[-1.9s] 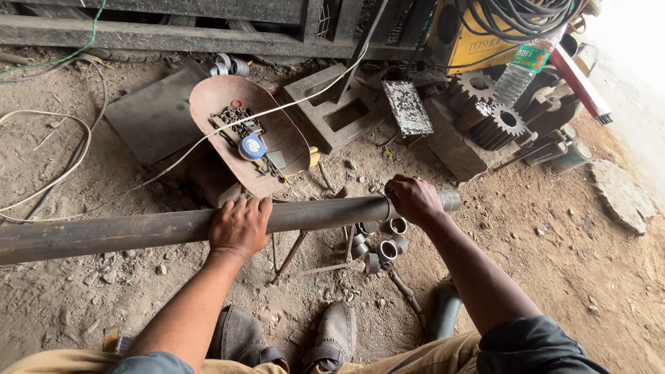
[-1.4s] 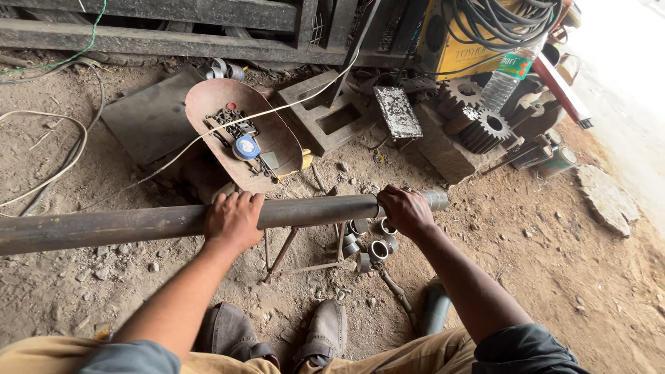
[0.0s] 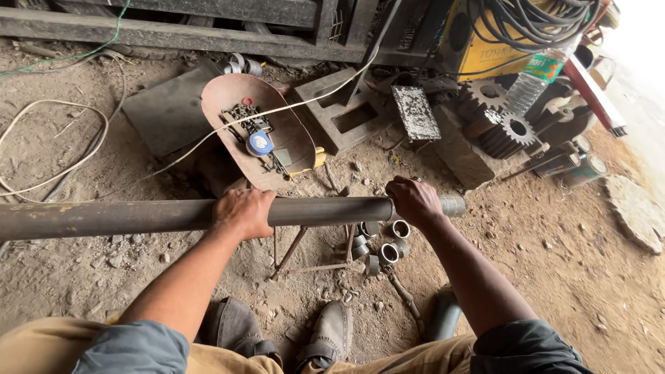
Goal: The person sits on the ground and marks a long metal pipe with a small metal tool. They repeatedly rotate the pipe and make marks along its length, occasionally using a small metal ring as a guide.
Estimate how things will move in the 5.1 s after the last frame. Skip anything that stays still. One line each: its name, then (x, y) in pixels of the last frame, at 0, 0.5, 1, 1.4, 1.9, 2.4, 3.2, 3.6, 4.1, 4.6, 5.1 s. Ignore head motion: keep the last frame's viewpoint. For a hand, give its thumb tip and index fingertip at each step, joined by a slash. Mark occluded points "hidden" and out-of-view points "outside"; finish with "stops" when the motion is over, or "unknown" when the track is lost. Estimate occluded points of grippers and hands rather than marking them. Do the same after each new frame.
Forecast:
left hand: (263, 227)/(262, 204) (267, 230)/(266, 193) (273, 233)/(271, 202) (272, 231)/(272, 196) (272, 233)/(271, 206) (278, 233)/(273, 202) (277, 231)/(277, 204) (269, 227)/(270, 204) (276, 238)/(272, 204) (270, 226)/(279, 190) (269, 227)/(270, 199)
right hand: (390, 193)/(390, 194) (395, 199)/(391, 195) (394, 195)/(391, 194) (392, 193)/(391, 192) (397, 201)/(393, 197) (400, 203)/(395, 196) (400, 199)/(398, 196) (396, 194)/(393, 192) (397, 207)/(394, 200) (397, 190)/(397, 194) (398, 199)/(393, 194)

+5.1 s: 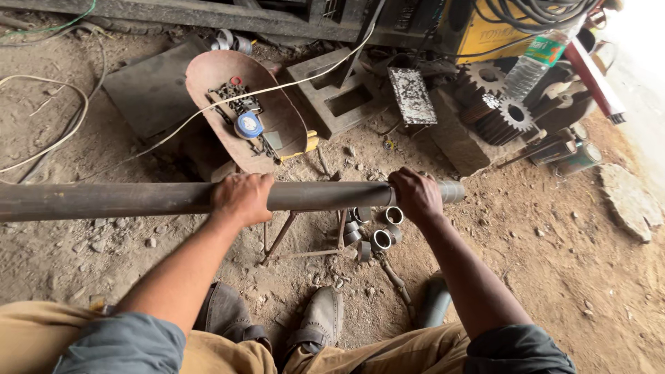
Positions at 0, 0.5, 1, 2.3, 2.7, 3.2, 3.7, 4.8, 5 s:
long metal pipe: (231, 197) (238, 197) (256, 201) (277, 202) (283, 201) (279, 200) (270, 202) (261, 192) (259, 192)
small thin marking tool: hidden (430, 208) (371, 277) (383, 281) (383, 280) (383, 281) (381, 280) (412, 201) (411, 201)
left hand: (262, 214)/(263, 186) (266, 210)/(270, 174) (293, 216)/(283, 171) (395, 217)/(391, 187) (397, 216)/(400, 191) (400, 210)/(394, 198) (396, 220)/(393, 180) (373, 212)/(360, 187) (372, 212)/(360, 187)
right hand: (395, 187)/(390, 182) (415, 198)/(411, 195) (370, 282)/(367, 281) (380, 284)/(378, 285) (379, 284)/(376, 283) (379, 284)/(376, 284) (378, 284)/(375, 283) (407, 195)/(406, 195) (405, 194)/(404, 194)

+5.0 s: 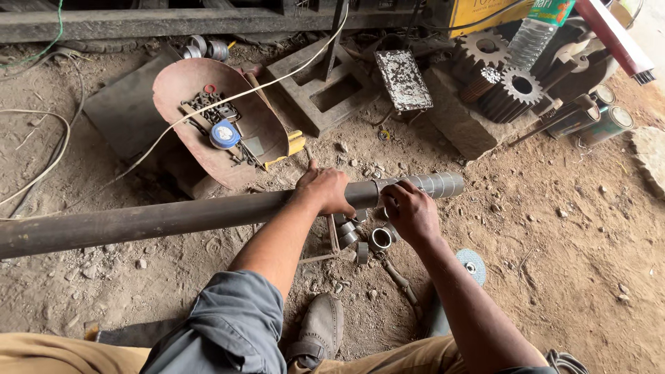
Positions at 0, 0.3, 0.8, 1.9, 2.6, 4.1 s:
metal guide ring: (381, 192) (381, 194) (379, 193) (381, 192) (358, 190) (370, 193)
left hand: (352, 217)/(340, 191) (355, 218)/(333, 192) (349, 210)/(338, 181) (339, 206)/(333, 193) (339, 212)/(337, 171) (381, 214)/(371, 179)
right hand: (384, 194)/(385, 194) (381, 197)/(385, 195) (378, 189)/(376, 184) (373, 176)/(371, 176) (363, 261)/(366, 264) (350, 302)/(347, 302)

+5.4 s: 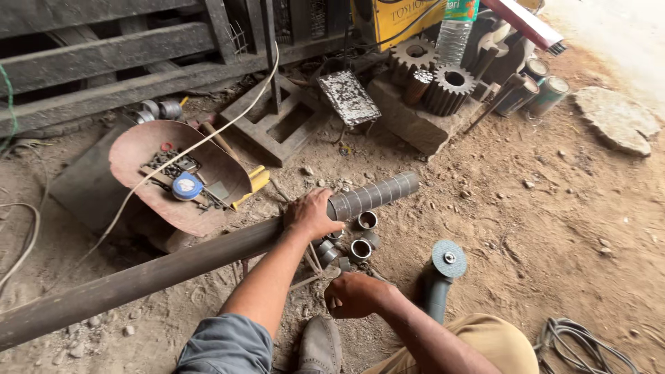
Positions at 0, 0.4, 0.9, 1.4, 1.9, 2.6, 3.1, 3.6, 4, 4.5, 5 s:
long metal pipe: (213, 255) (213, 253) (214, 252) (210, 254) (228, 248) (229, 247) (224, 248) (223, 250) (221, 249) (220, 253) (216, 252)
small thin marking tool: hidden hidden hidden hidden (413, 209) (394, 214) (386, 217) (374, 225) (365, 230) stops
right hand: (335, 312)/(330, 310) (332, 313)/(329, 310) (333, 313)/(330, 312) (331, 317)/(327, 314) (411, 213)/(408, 209) (393, 219)/(392, 217) (382, 219)/(382, 219) (369, 228)/(361, 219) (359, 233)/(352, 227) stops

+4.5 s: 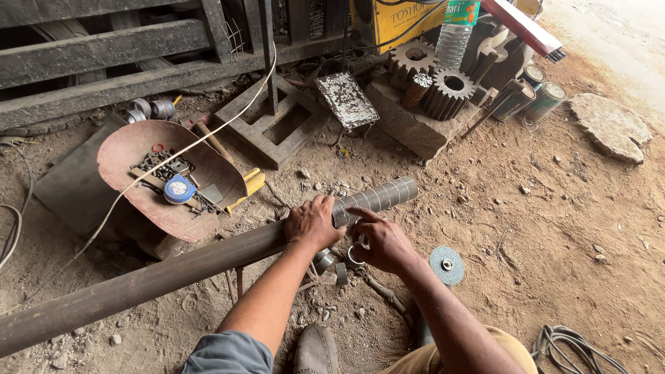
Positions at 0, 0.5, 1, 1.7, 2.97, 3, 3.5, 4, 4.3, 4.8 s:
left hand: (343, 231)/(328, 198) (343, 231)/(327, 203) (349, 232)/(327, 199) (334, 226)/(322, 211) (336, 223)/(322, 201) (334, 222)/(320, 197) (341, 236)/(321, 217) (345, 233)/(324, 210) (322, 219)/(319, 207) (341, 233)/(324, 207)

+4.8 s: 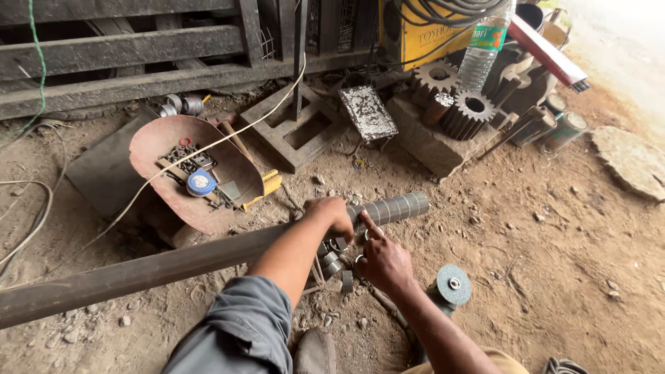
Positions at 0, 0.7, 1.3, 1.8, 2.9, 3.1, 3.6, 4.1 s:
left hand: (350, 240)/(336, 215) (330, 224)/(333, 208) (342, 244)/(328, 221) (338, 244)/(328, 220) (329, 233)/(332, 221) (329, 233)/(331, 225) (341, 250)/(332, 239) (341, 251)/(334, 240)
right hand: (368, 261)/(360, 240) (369, 262)/(359, 243) (366, 261)/(369, 257) (364, 262)/(369, 254) (358, 262)/(364, 244) stops

